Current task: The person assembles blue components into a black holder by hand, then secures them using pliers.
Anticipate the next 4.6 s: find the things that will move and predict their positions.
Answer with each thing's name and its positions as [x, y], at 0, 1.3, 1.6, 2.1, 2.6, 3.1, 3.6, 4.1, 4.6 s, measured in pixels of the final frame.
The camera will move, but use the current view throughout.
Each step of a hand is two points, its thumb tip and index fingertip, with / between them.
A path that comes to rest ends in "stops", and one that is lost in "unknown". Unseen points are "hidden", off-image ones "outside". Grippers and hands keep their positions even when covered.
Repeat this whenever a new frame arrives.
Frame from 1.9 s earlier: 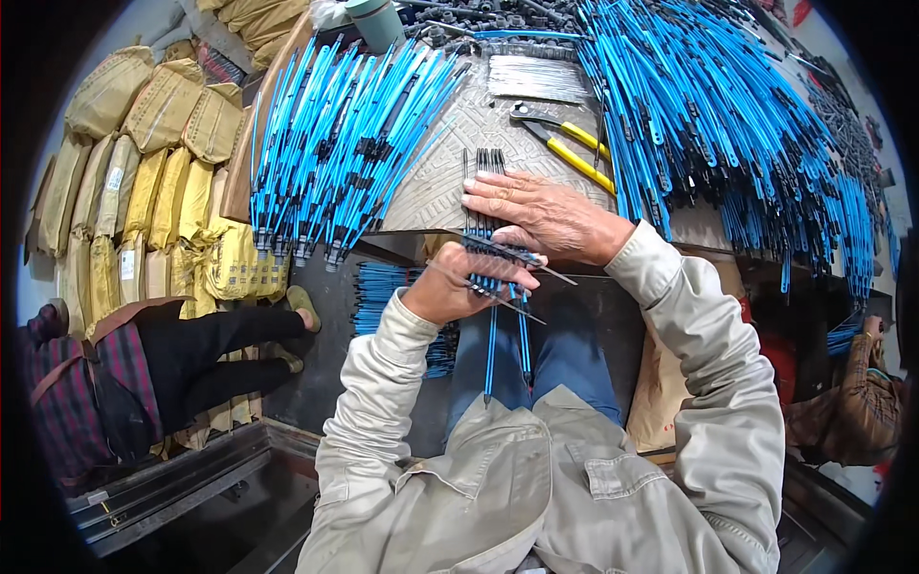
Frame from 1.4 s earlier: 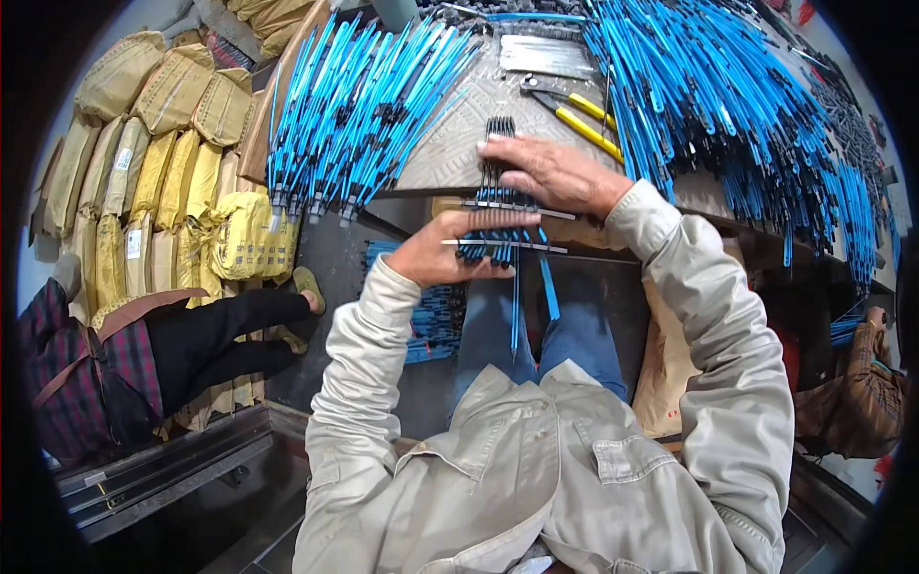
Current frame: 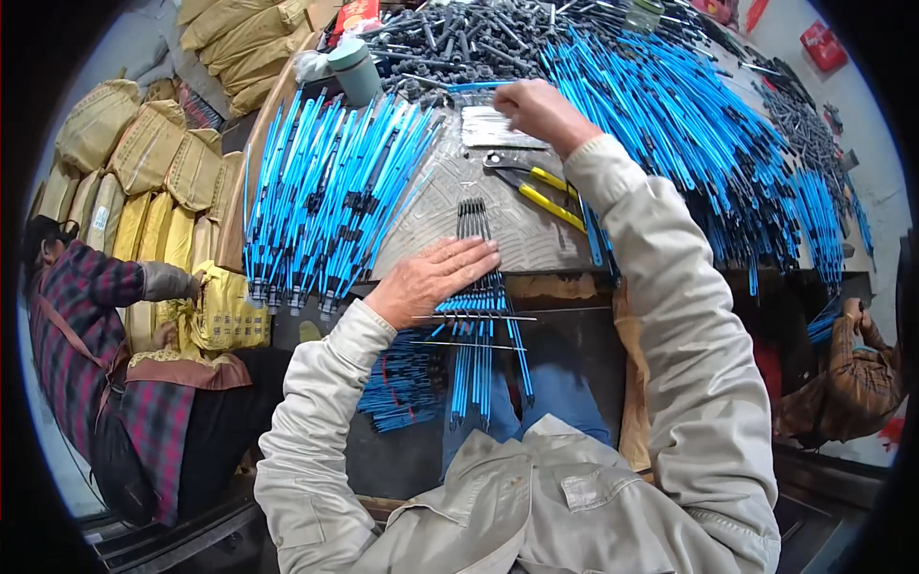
bundle of blue umbrella ribs: [475, 298] [466, 309] [462, 310] [459, 315] [465, 314] [472, 313] [473, 313] hidden hidden
thin metal wire: hidden [491, 208] [489, 211] [481, 211] [480, 208] [483, 206] [480, 204] [472, 205] [466, 207]
left hand: [453, 284]/[494, 258] [456, 287]/[490, 262] [452, 293]/[485, 268] [450, 295]/[483, 269] [449, 298]/[484, 267] [455, 312]/[488, 265] [452, 310]/[490, 265] unknown
right hand: [499, 108]/[502, 112] [541, 214]/[515, 205] [542, 216]/[517, 206] [538, 214]/[513, 207] [525, 207]/[512, 204] [523, 209]/[510, 204] [516, 200]/[501, 197] [522, 200]/[495, 198] [501, 206]/[485, 197]

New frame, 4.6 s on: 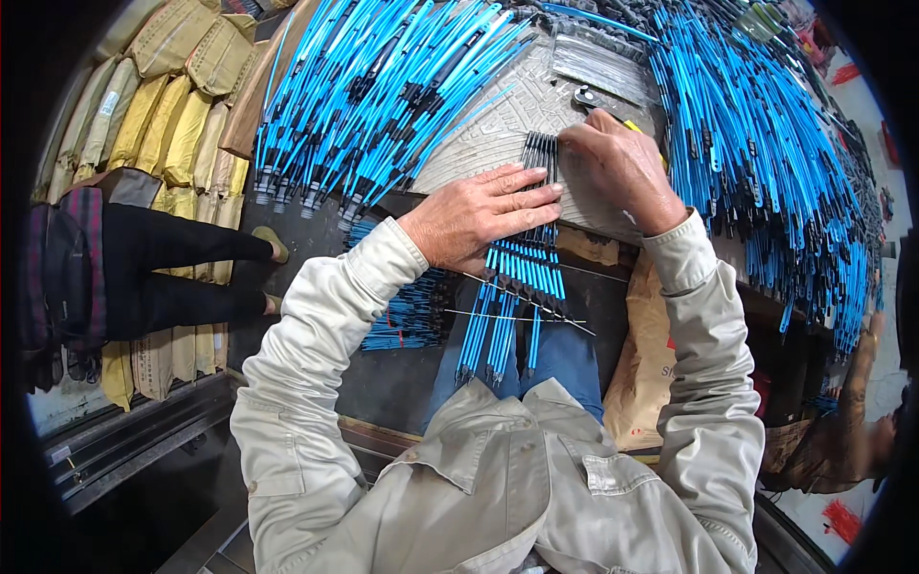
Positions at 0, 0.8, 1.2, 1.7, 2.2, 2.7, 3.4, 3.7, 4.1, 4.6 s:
bundle of blue umbrella ribs: hidden [521, 248] [539, 245] [539, 223] [548, 232] [595, 365] [596, 358] [596, 340] [598, 332] [596, 347]
right hand: [583, 148]/[568, 133] [547, 282]/[547, 234] [584, 218]/[592, 204] [557, 248]/[570, 186] [536, 237]/[534, 207] [597, 347]/[582, 332] [585, 335]/[573, 328] [584, 322]/[569, 316] [583, 317]/[570, 315] [583, 335]/[571, 331]

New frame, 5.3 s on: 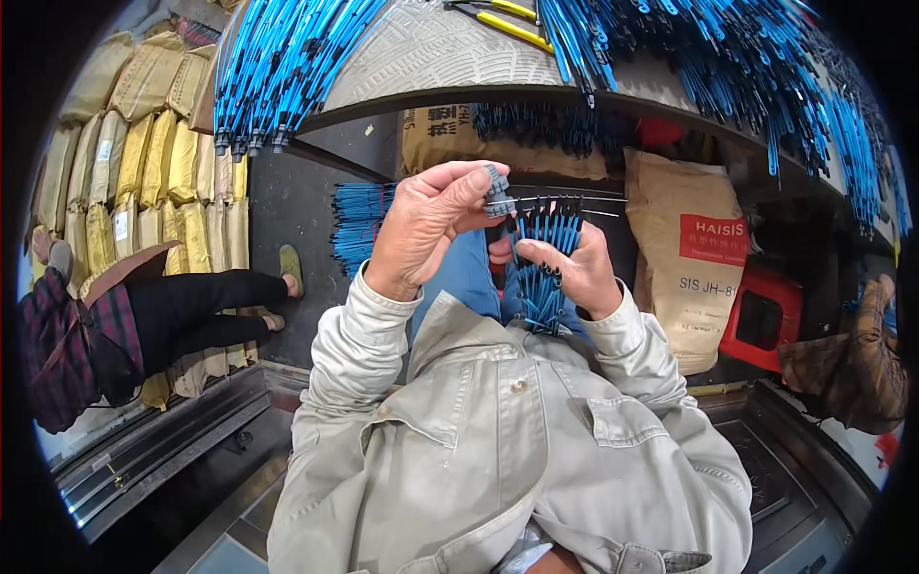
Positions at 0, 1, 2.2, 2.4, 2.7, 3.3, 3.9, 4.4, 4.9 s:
bundle of blue umbrella ribs: [543, 261] [548, 260] [553, 273] [552, 274] [542, 277] [539, 280] [542, 283] [546, 292] [541, 297]
gray slotted plastic holder: [497, 192] [506, 189] [515, 204] [513, 206] [495, 207] [494, 215] [499, 239] [507, 243] [503, 249]
left hand: [475, 174]/[499, 169] [510, 226]/[497, 175] [511, 247]/[503, 189] [519, 248]/[502, 190] [506, 235]/[487, 191] [497, 240]/[491, 200] [490, 263]/[508, 219] [500, 272]/[503, 224] [498, 277]/[502, 229]
right hand: [522, 243]/[511, 228] [526, 247]/[519, 225] [525, 267]/[523, 243] [523, 266]/[521, 243] [510, 268]/[506, 242] [511, 266]/[520, 229] [516, 270]/[519, 245] [530, 284]/[530, 244] [531, 288]/[525, 247]

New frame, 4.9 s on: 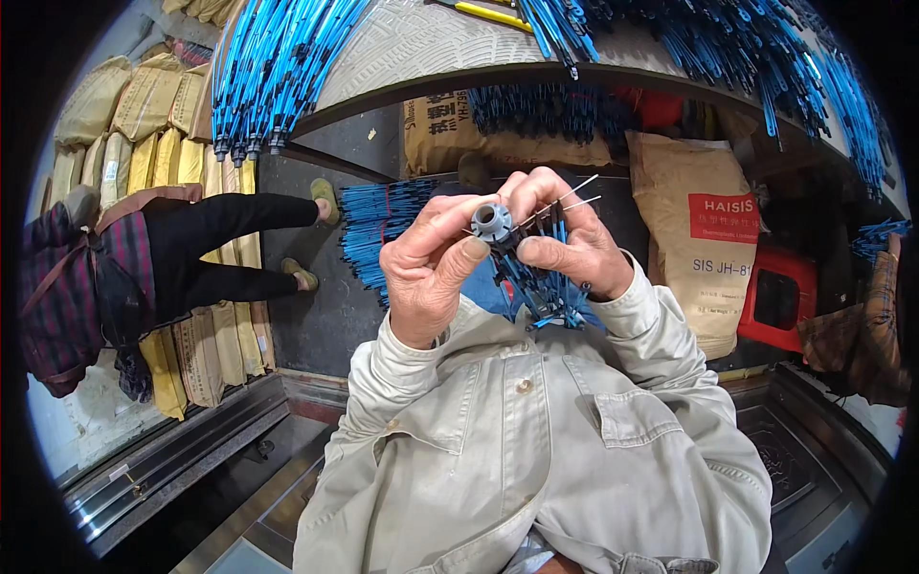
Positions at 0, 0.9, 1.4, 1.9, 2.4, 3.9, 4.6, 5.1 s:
bundle of blue umbrella ribs: [536, 270] [544, 273] [545, 278] [587, 262] [536, 239] [529, 238] [508, 229] [507, 235]
gray slotted plastic holder: [491, 222] [489, 243] [494, 256] [554, 205] [509, 188] [496, 201] [477, 198] [480, 217]
left hand: [487, 251]/[489, 203] [473, 256]/[499, 218] [480, 268]/[499, 233] [532, 223]/[537, 157] [519, 219]/[508, 168] [514, 219]/[499, 173] [489, 211]/[481, 178] [512, 227]/[489, 184]
right hand: [523, 261]/[515, 221] [521, 241]/[514, 229] [531, 262]/[525, 234] [555, 250]/[561, 228] [522, 222]/[540, 212] [521, 226]/[532, 192] [525, 231]/[521, 188] [531, 245]/[524, 202]

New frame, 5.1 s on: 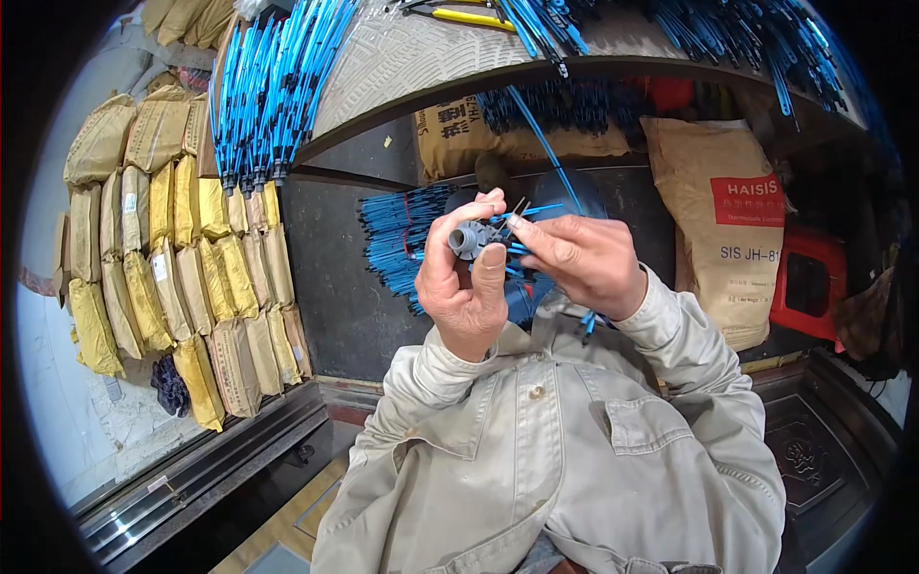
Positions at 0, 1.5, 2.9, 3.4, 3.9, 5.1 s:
bundle of blue umbrella ribs: [503, 255] [550, 282] [393, 278] [398, 292] [394, 297] [374, 290]
gray slotted plastic holder: [471, 241] [522, 288] [384, 270] [390, 288] [388, 289] [369, 280]
yellow-handled pliers: [454, 11] hidden [351, 157] [320, 200] [407, 250] [400, 218]
left hand: [503, 250]/[480, 204] [570, 274]/[541, 260] [408, 258]/[380, 246] [427, 279]/[394, 264] [417, 283]/[378, 267] [396, 273]/[360, 261]
right hand: [532, 260]/[516, 220] [569, 287]/[591, 282] [403, 205]/[409, 194] [388, 266]/[385, 243] [484, 227]/[437, 194] [423, 177]/[401, 175]

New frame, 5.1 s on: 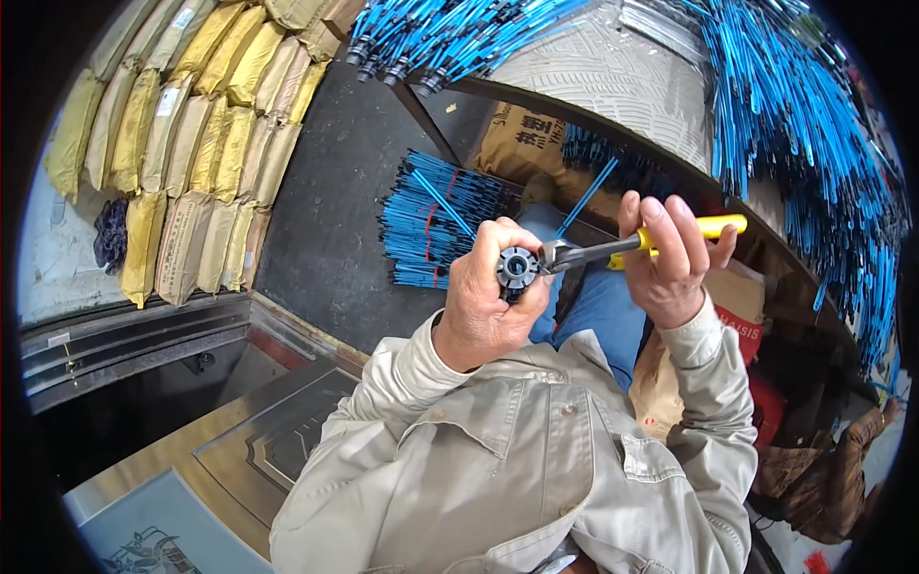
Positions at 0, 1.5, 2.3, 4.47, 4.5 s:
bundle of blue umbrella ribs: [517, 280] [531, 290] [537, 291] [506, 293] [506, 291]
gray slotted plastic holder: [517, 267] [524, 292] [535, 289] [486, 287] [486, 285]
yellow-handled pliers: [623, 247] [613, 332] [623, 296] [618, 282] [618, 281]
left hand: [542, 274]/[531, 247] [556, 361]/[576, 283] [582, 344]/[581, 268] [539, 297]/[533, 271] [539, 297]/[533, 270]
right hand: [610, 207]/[620, 202] [642, 355]/[636, 281] [661, 323]/[661, 284] [625, 238]/[613, 234] [622, 237]/[612, 233]

